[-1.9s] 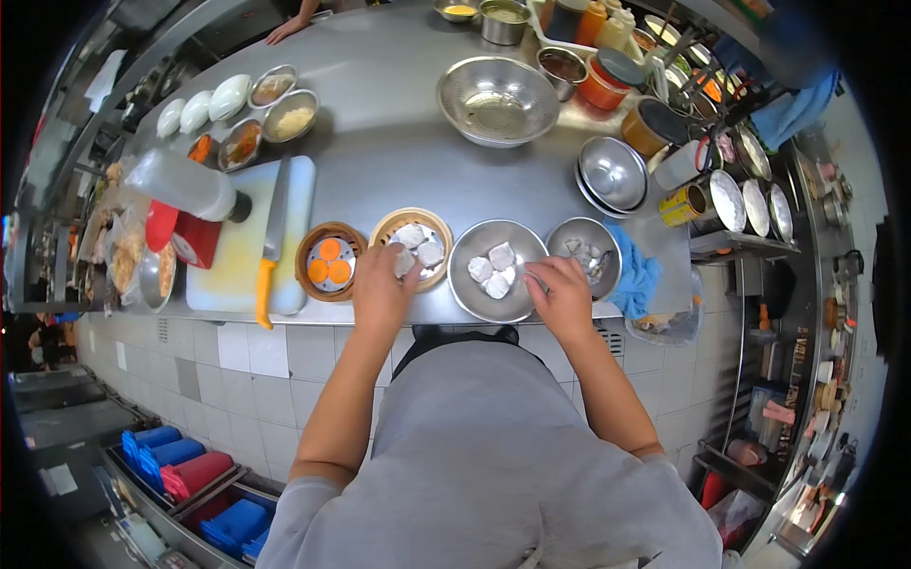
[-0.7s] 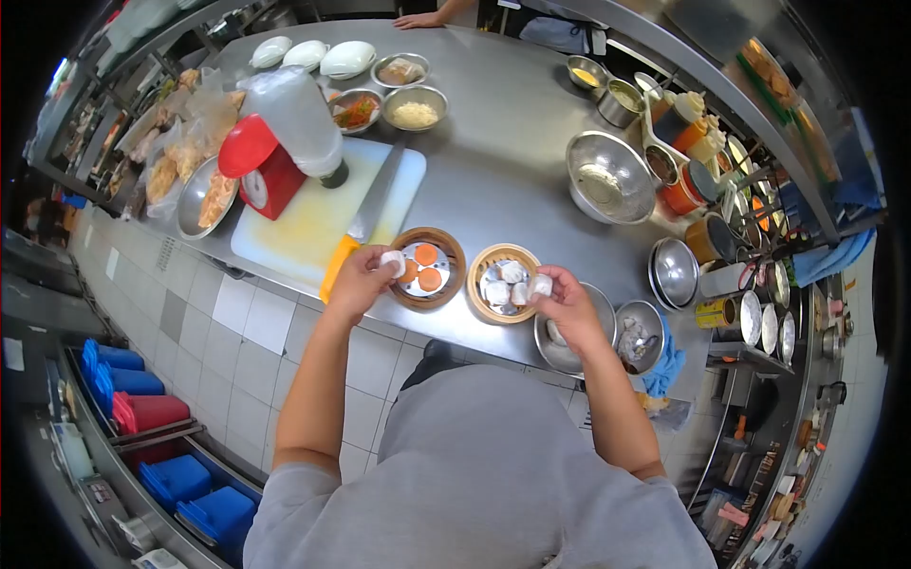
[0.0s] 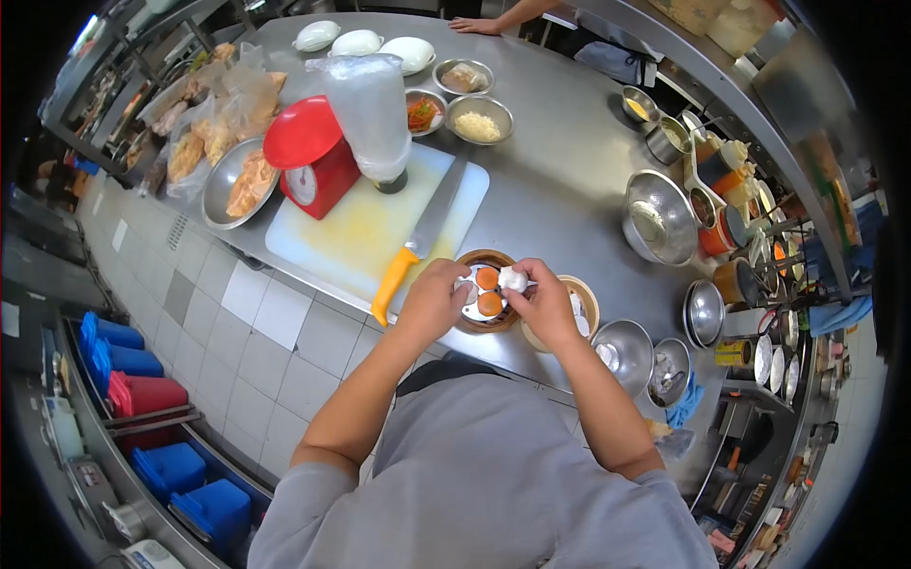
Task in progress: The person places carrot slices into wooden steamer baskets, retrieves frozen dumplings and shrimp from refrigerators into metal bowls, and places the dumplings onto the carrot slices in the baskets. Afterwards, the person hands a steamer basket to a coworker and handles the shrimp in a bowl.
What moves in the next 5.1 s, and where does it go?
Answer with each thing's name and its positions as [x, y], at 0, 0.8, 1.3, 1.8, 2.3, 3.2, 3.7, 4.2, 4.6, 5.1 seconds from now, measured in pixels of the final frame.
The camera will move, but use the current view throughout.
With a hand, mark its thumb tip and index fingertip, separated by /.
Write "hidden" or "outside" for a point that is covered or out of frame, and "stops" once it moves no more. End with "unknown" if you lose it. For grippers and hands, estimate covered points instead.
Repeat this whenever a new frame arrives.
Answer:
dark brown bamboo steamer basket: [485, 292] [485, 292] [485, 292] [485, 292] [485, 292] [482, 291] [498, 279] [573, 304] [574, 312] [555, 322]
white dumpling: [512, 279] [515, 280] [501, 273] [496, 282] [496, 277] [565, 288] stops
white dumpling: [606, 356] [606, 356] [606, 356] [624, 351] [490, 304] [572, 315] stops
left hand: [464, 284]/[467, 270] [519, 267]/[513, 264] [516, 284]/[511, 263] [508, 270]/[509, 261] [494, 270]/[499, 260] [462, 260]/[465, 254] [470, 255]/[468, 249] [544, 283]/[543, 275] [566, 296]/[563, 286] [539, 322]/[529, 316]
right hand: [507, 288]/[518, 267] [501, 289]/[527, 276] [635, 358]/[640, 348] [608, 356]/[623, 334] [500, 322]/[487, 307] [555, 379]/[562, 370] [612, 315]/[619, 298] [629, 276]/[598, 282] [619, 284]/[599, 289] [597, 290]/[584, 295]

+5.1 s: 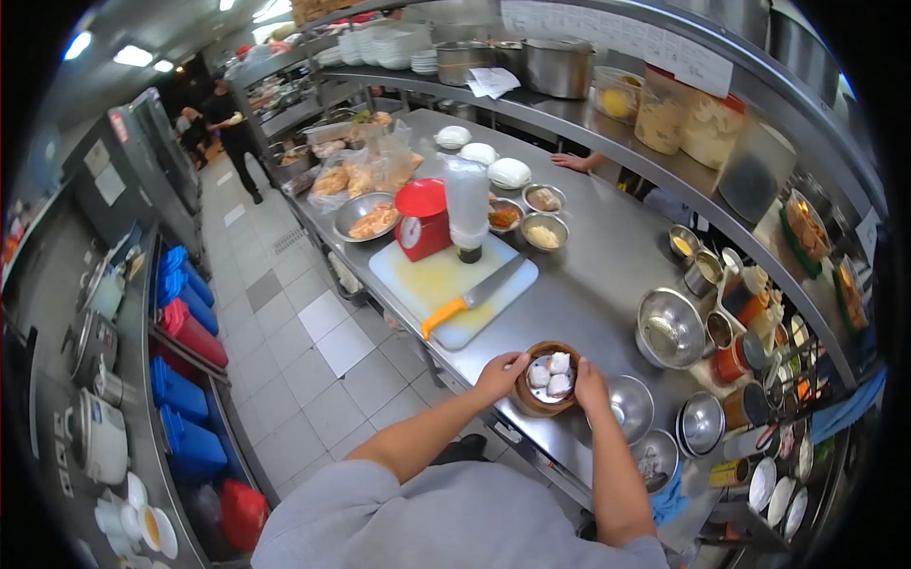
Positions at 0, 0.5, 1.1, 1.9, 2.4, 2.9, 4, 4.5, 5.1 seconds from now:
dark brown bamboo steamer basket: [549, 377] [471, 411] [386, 421] [479, 515] outside outside hidden hidden hidden
small metal bowl of shrimp: [653, 461] [653, 461] [653, 461] [640, 473] outside hidden hidden hidden [841, 445]
left hand: [530, 357]/[528, 359] [438, 391]/[464, 389] [368, 401]/[390, 401] [463, 480]/[491, 488] outside outside unknown
right hand: [585, 354]/[580, 365] [504, 392]/[503, 391] [518, 528]/[546, 521] [625, 508]/[635, 503] outside unknown

